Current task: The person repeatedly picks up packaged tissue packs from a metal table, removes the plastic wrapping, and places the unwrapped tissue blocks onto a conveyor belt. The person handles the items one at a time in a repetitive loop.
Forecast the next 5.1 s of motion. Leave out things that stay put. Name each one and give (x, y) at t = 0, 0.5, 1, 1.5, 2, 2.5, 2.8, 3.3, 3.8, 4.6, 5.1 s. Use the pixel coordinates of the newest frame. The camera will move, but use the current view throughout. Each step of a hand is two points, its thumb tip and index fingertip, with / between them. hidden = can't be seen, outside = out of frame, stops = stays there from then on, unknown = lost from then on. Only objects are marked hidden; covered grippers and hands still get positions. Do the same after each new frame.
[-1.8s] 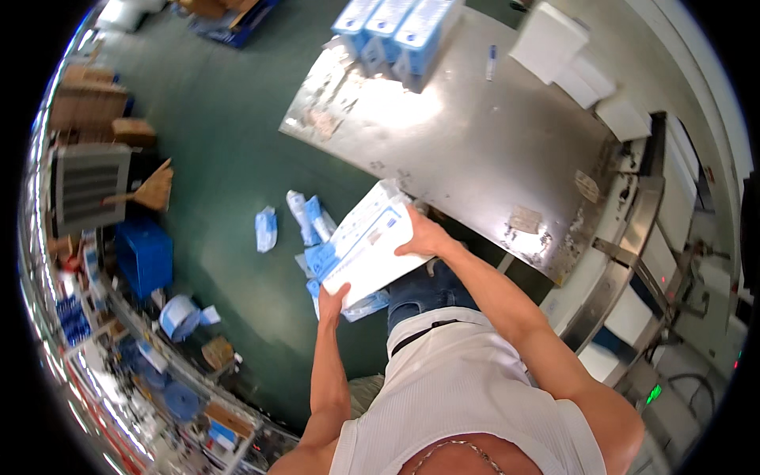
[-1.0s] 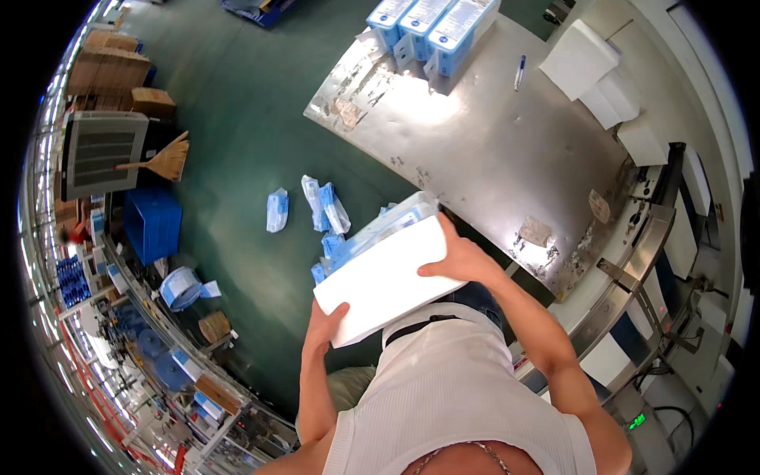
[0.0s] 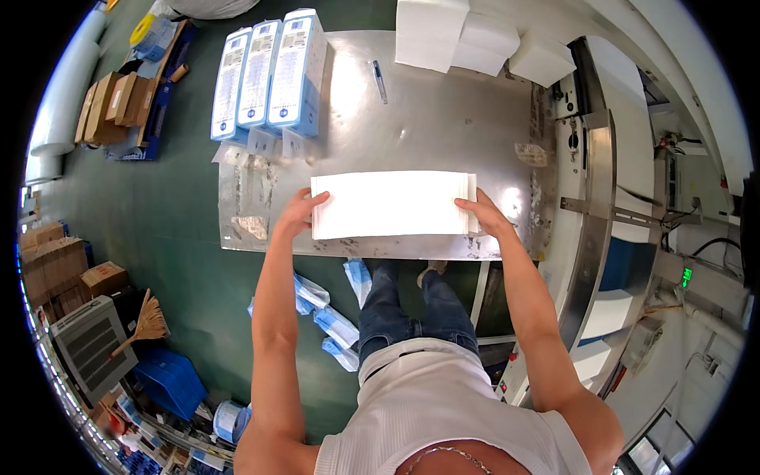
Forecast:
white tissue block: (393, 204) (396, 198) (394, 212) (389, 209) (387, 219) (403, 185) (397, 187) (431, 191) (645, 276) (626, 312) hidden
left hand: (331, 195)/(323, 193) (347, 223)/(319, 191) (349, 235)/(333, 213) (350, 231)/(340, 215) (347, 239)/(335, 224) (347, 188)/(330, 169) (351, 189)/(330, 167) (377, 199)/(363, 166) (624, 279)/(614, 238) (600, 326)/(584, 333) (411, 198)/(394, 186)
right hand: (453, 203)/(460, 187) (447, 228)/(463, 198) (445, 230)/(456, 208) (435, 233)/(445, 212) (434, 240)/(449, 212) (462, 192)/(478, 177) (448, 192)/(467, 179) (473, 210)/(496, 186) (660, 294)/(669, 281) (665, 321)/(666, 320) (523, 281)/(522, 276)

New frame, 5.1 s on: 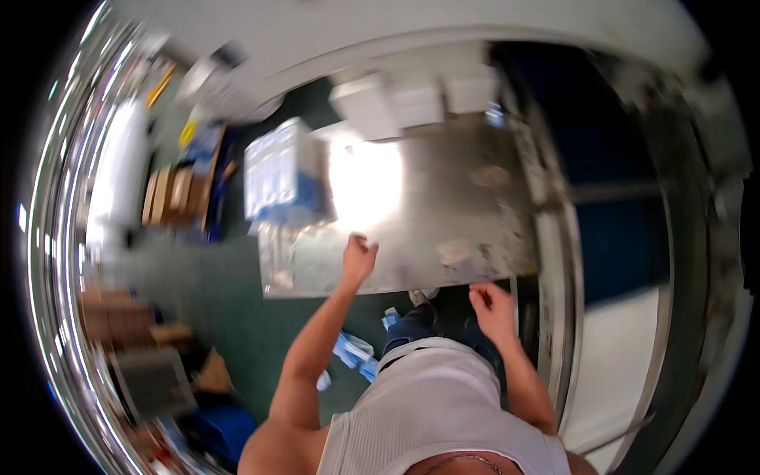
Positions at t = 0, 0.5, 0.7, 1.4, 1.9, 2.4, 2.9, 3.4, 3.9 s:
white tissue block: hidden hidden hidden (367, 269) (372, 278) (369, 264) (372, 235) (372, 235) (379, 254)
blue and white tissue pack wrapper: (299, 170) (296, 170) (316, 206) (359, 273) (365, 282) (369, 275) (384, 249) (369, 243) (371, 239)
left hand: (376, 246)/(363, 239) (314, 200)/(314, 202) (346, 243)/(339, 241) (339, 274)/(333, 267) (347, 240)/(354, 237) (365, 311)/(369, 316) (365, 284)/(373, 278) (330, 197)/(329, 194) (344, 263)/(340, 260)
right hand: (472, 294)/(473, 290) (392, 287)/(394, 279) (379, 263)/(387, 254) (394, 272)/(402, 267) (376, 231)/(371, 231) (391, 298)/(403, 301) (407, 256)/(400, 258) (418, 264)/(405, 296) (411, 263)/(425, 256)

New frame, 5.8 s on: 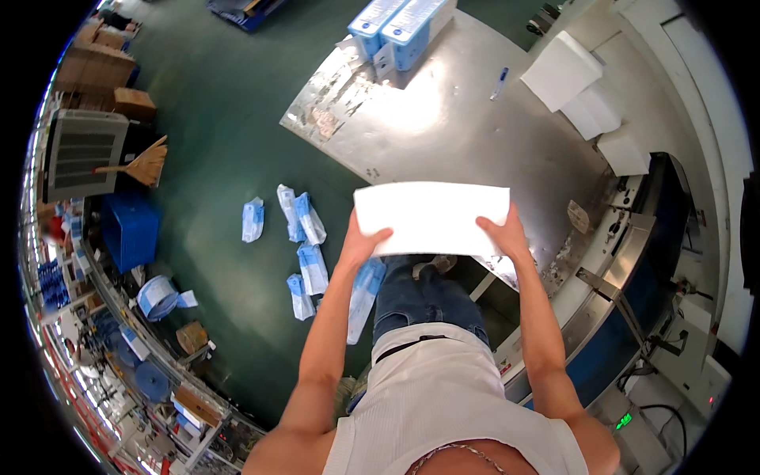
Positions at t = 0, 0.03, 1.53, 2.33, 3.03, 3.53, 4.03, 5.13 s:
white tissue block: (432, 218) (442, 212) (451, 185) (453, 181) (580, 403) (504, 434) (500, 467) hidden
blue and white tissue pack wrapper: (418, 26) (418, 26) (418, 26) (418, 26) (418, 26) (418, 26) (418, 26) (432, 65)
left hand: (387, 234)/(364, 209) (396, 223)/(373, 195) (390, 181)/(386, 141) (403, 155)/(396, 150) (554, 379)/(564, 354) (493, 429)/(473, 430) (507, 362)/(505, 362) (424, 110)/(418, 101)
right hand: (475, 221)/(498, 202) (484, 218)/(508, 201) (482, 233)/(499, 221) (493, 206)/(505, 198) (571, 432)/(588, 432) (510, 432)/(523, 432) (540, 366)/(535, 364) (468, 201)/(476, 197)

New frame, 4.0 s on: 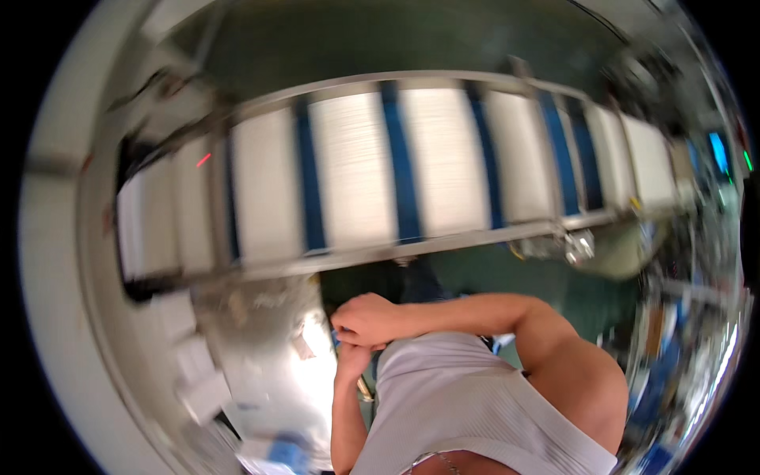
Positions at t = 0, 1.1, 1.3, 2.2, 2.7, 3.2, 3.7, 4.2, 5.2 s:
white tissue block: hidden hidden hidden (312, 415) (329, 415) (329, 405) (309, 410) (308, 404) (342, 398)
blue and white tissue pack wrapper: (275, 452) (282, 445) (308, 429) (308, 422) (328, 424) (332, 414) (317, 406) (312, 420) (327, 416)
left hand: (377, 335)/(380, 323) (304, 434)/(303, 437) (324, 423)/(330, 426) (310, 422)/(288, 420) (306, 424)/(299, 415) (356, 415)/(357, 411) (350, 413)/(344, 409) (298, 425)/(299, 424) (369, 412)/(365, 416)
right hand: (346, 333)/(352, 327) (318, 419)/(312, 409) (316, 421)/(311, 408) (296, 411)/(270, 405) (295, 402)/(290, 404) (343, 403)/(338, 391) (319, 388)/(324, 390) (317, 382)/(341, 379) (330, 389)/(309, 372)

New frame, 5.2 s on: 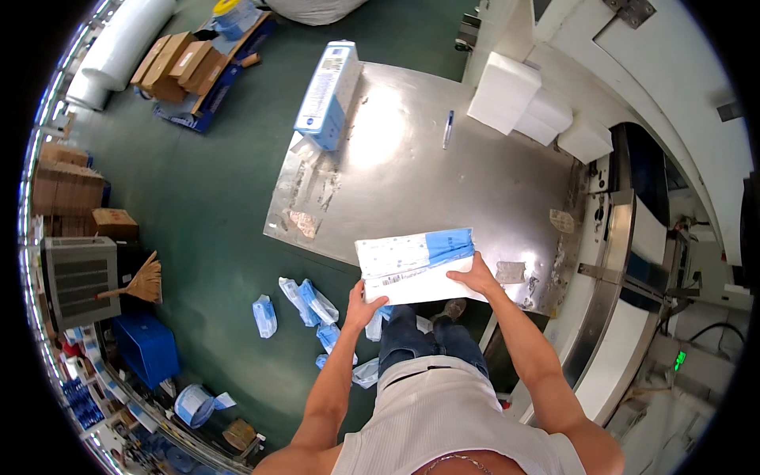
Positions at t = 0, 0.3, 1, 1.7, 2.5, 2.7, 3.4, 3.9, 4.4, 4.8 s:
white tissue block: (418, 273) (372, 316) (422, 273) (448, 250) (439, 253) stops
blue and white tissue pack wrapper: (416, 255) (353, 297) (320, 276) hidden hidden hidden hidden hidden hidden hidden
left hand: (385, 295)/(368, 277) (357, 351)/(335, 335) (389, 290)/(372, 274) (419, 243)/(410, 232) (398, 268)/(390, 252) (387, 269)/(379, 247) (393, 266)/(387, 249) (387, 240)/(373, 228) (391, 240)/(372, 219) (395, 243)/(379, 219)
right hand: (447, 275)/(465, 251) (396, 308)/(403, 255) (464, 272)/(482, 234) (485, 249)/(497, 235) (475, 279)/(488, 261) (478, 279)/(487, 264) (474, 279)/(486, 263) (485, 257)/(499, 244) (485, 253)/(495, 246) (480, 253)/(489, 247)

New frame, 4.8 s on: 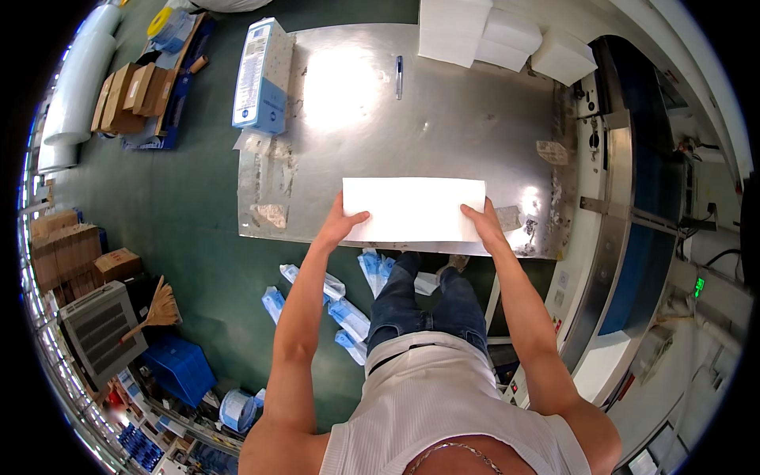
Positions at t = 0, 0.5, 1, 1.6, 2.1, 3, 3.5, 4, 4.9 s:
white tissue block: (413, 210) (411, 209) (412, 204) (411, 203) (362, 141) (342, 123) stops
white tissue sheet: hidden hidden hidden hidden hidden (418, 137) (539, 63) (540, 65) (497, 65)
left hand: (367, 213)/(347, 190) (361, 212)/(336, 186) (363, 217)/(339, 183) (362, 211)/(335, 185) (321, 138)/(294, 127) (416, 152)/(417, 144) (416, 156)/(410, 148) stops
right hand: (462, 206)/(474, 196) (464, 206)/(480, 196) (460, 206)/(481, 188) (462, 206)/(483, 192) (406, 155)/(433, 136) (426, 150)/(419, 133) (541, 56)/(543, 54) (540, 60)/(539, 58) (520, 42)/(519, 32)

